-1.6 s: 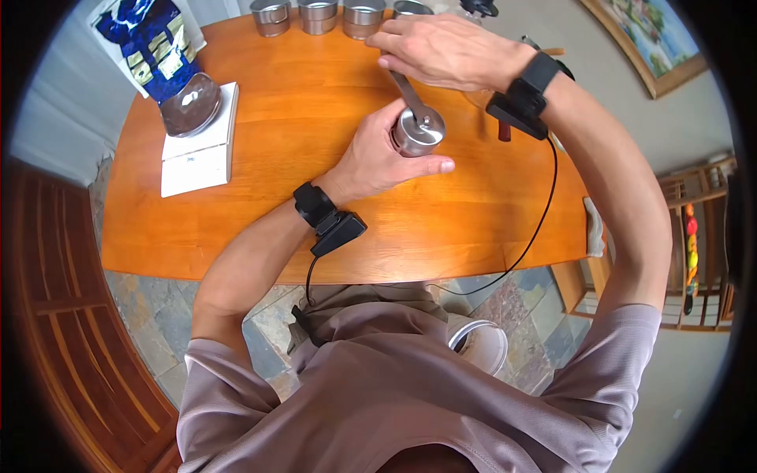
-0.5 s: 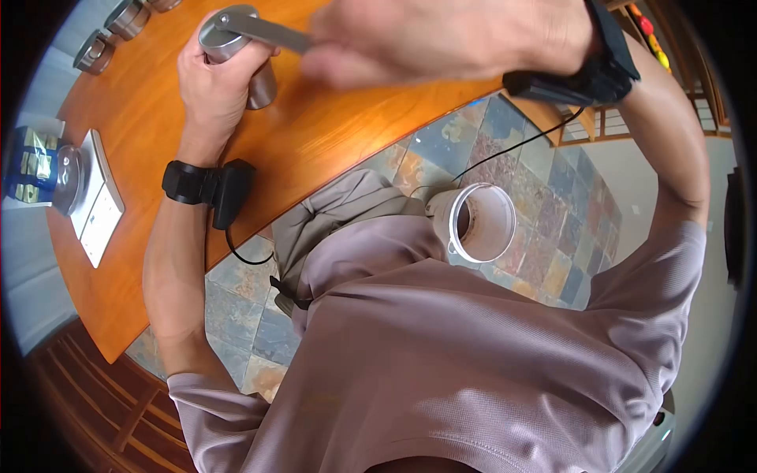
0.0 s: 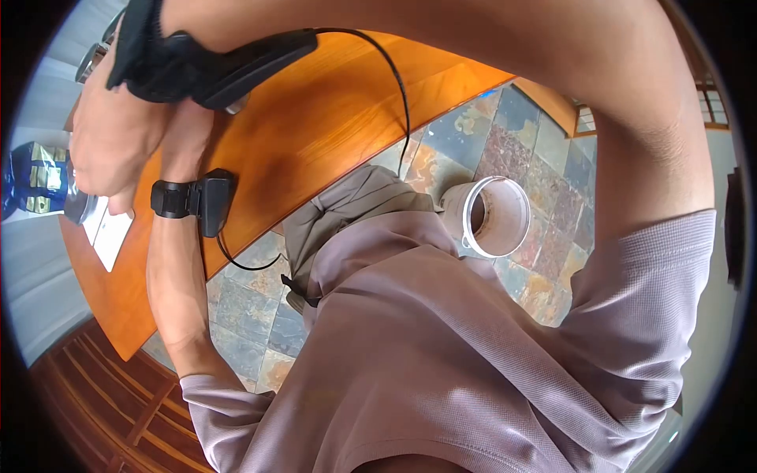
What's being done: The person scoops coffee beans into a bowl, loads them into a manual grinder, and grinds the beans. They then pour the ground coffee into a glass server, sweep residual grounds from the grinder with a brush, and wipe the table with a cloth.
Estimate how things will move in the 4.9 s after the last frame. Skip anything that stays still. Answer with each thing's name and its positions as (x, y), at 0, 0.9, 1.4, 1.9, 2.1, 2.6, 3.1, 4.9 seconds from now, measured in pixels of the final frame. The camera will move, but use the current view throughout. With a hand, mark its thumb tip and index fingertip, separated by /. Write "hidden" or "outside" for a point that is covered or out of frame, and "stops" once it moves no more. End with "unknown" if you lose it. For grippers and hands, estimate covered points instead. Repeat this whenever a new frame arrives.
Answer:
steel manual coffee grinder: (212, 59) (202, 55) (218, 72) (247, 46) (242, 44) (206, 55) (216, 59) hidden
left hand: (217, 71)/(217, 58) (233, 44)/(215, 37) (254, 65)/(242, 57) (267, 59)/(243, 51) (262, 59)/(237, 56) (221, 53)/(199, 34) outside (369, 11)/outside
right hand: (113, 16)/(121, 8) outside (221, 209)/(225, 159) outside outside (215, 48)/(205, 15) (207, 114)/(197, 78) (245, 136)/(224, 116)

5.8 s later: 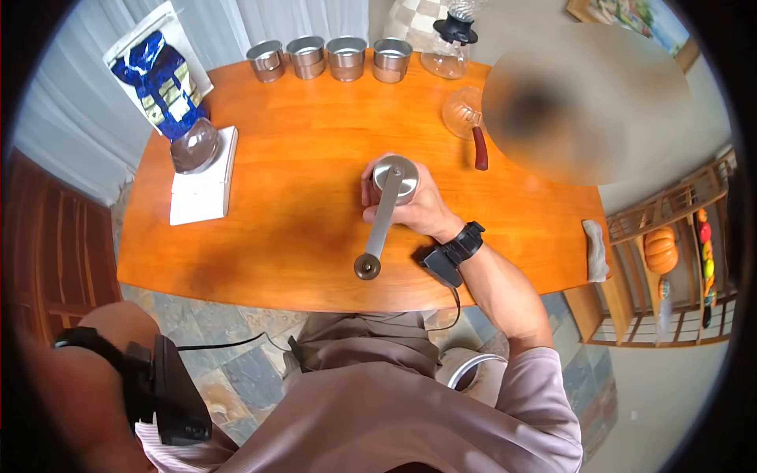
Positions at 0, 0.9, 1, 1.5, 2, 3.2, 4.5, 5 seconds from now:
steel manual coffee grinder: (394, 182) (396, 188) (396, 187) (396, 186) (399, 184) (396, 183) (390, 187) (404, 164)
left hand: (83, 427)/(63, 402) (159, 455)/(137, 431) (146, 462)/(115, 415) unknown
right hand: (368, 221)/(367, 187) (371, 223)/(367, 179) (371, 223)/(368, 181) (367, 225)/(366, 185) (370, 222)/(365, 183) (369, 223)/(366, 184) (366, 218)/(367, 183) (376, 192)/(379, 170)

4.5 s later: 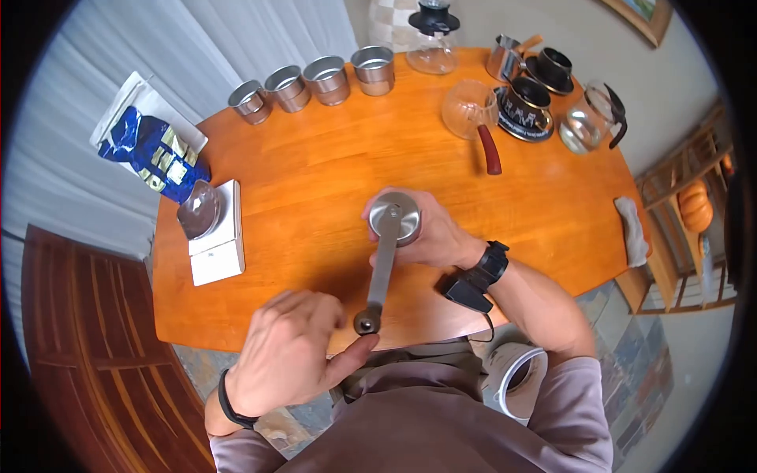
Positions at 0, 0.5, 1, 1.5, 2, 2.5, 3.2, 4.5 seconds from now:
steel manual coffee grinder: (395, 220) (404, 195) (385, 271) (388, 210) (387, 222) (401, 225) (369, 249) (368, 258)
left hand: (365, 339)/(334, 334) (302, 222)/(278, 233) (451, 196)/(421, 190) (334, 293)/(303, 302) (325, 173)/(296, 180) (481, 290)/(464, 290) (309, 187)/(294, 186) (396, 168)/(355, 172)
right hand: (376, 258)/(370, 222) (380, 231)/(379, 206) (363, 275)/(352, 251) (370, 252)/(362, 219) (382, 238)/(380, 212) (387, 260)/(385, 234) (369, 270)/(357, 247) (364, 279)/(357, 253)

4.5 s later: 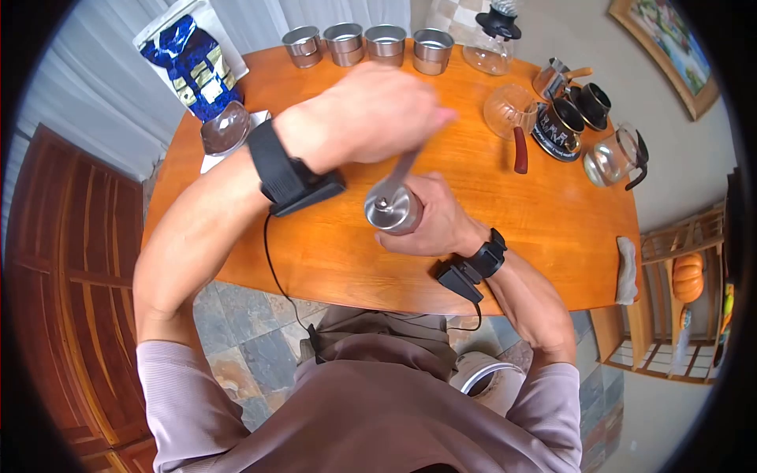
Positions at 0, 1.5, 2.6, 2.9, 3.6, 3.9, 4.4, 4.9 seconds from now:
steel manual coffee grinder: (393, 208) (424, 169) (434, 158) (431, 158) (437, 150) (443, 166) (452, 194) (402, 159)
left hand: (445, 131)/(404, 124) (346, 233)/(320, 224) (359, 239)/(337, 217) (409, 224)/(392, 174) (462, 185)/(465, 153) (457, 223)/(461, 203) (455, 227)/(455, 203) (437, 179)/(429, 158)
right hand: (380, 230)/(381, 202) (402, 209)/(401, 182) (398, 180)/(408, 157) (398, 176)/(411, 144) (342, 266)/(310, 232) (324, 207)/(326, 191) (422, 95)/(452, 96) (413, 232)/(451, 232)

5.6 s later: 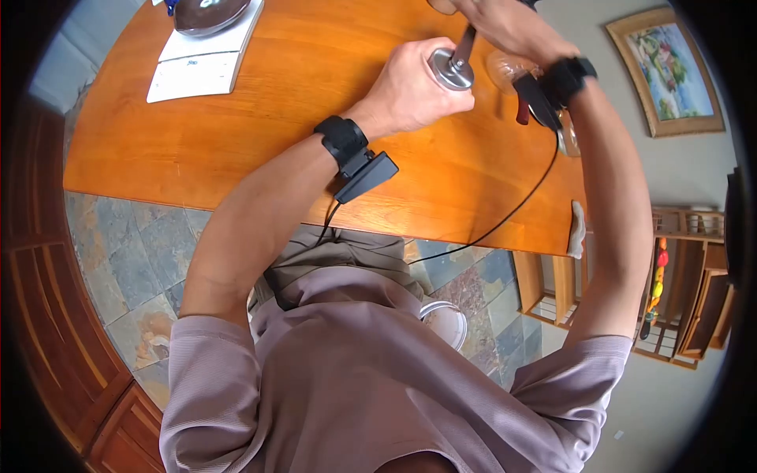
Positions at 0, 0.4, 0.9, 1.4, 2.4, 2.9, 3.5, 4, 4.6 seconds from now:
steel manual coffee grinder: (450, 71) (435, 48) (436, 52) (440, 61) (436, 56) (444, 48) (441, 47) (436, 55) (430, 48)
left hand: (467, 94)/(459, 77) (459, 69)/(448, 52) (454, 74)/(448, 57) (459, 85)/(452, 66) (457, 76)/(450, 62) (463, 67)/(452, 54) (459, 70)/(449, 53) (460, 73)/(447, 54) (434, 72)/(433, 51)
right hand: (460, 12)/(473, 15) (480, 123)/(511, 125) (442, 124)/(446, 101) (487, 2)/(500, 9) outside (474, 150)/(456, 123) (475, 145)/(452, 117) outside/(471, 4) (340, 8)/outside

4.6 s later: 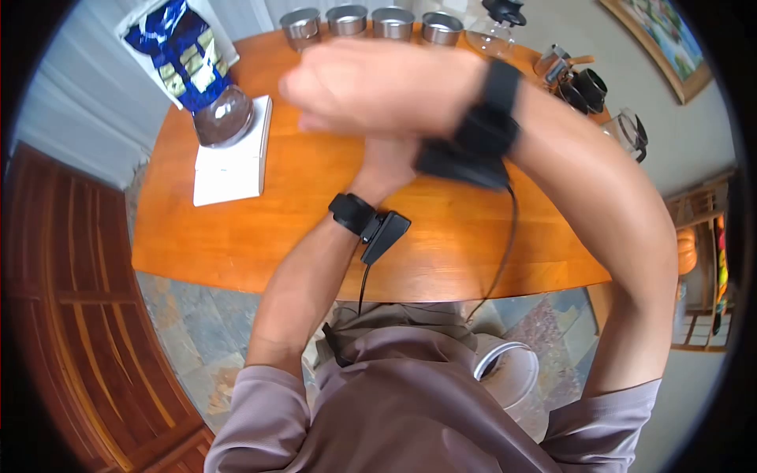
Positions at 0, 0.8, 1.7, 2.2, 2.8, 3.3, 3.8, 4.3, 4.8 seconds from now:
steel manual coffee grinder: (420, 114) (409, 108) (464, 128) (464, 134) (512, 132) (437, 156) (468, 144) (460, 166) (468, 154)
left hand: (435, 134)/(426, 114) (443, 118)/(425, 102) (398, 111)/(385, 97) (395, 157)/(355, 160) (551, 225)/(531, 194) (449, 79)/(456, 68) (433, 223)/(385, 210) (527, 93)/(487, 77) (395, 191)/(369, 179)
right hand: (308, 122)/(303, 101) (466, 103)/(452, 102) (439, 138)/(461, 110) (438, 144)/(451, 116) (467, 145)/(462, 134) (442, 185)/(437, 164) (444, 171)/(444, 149) (431, 191)/(436, 166) (439, 179)/(441, 155)

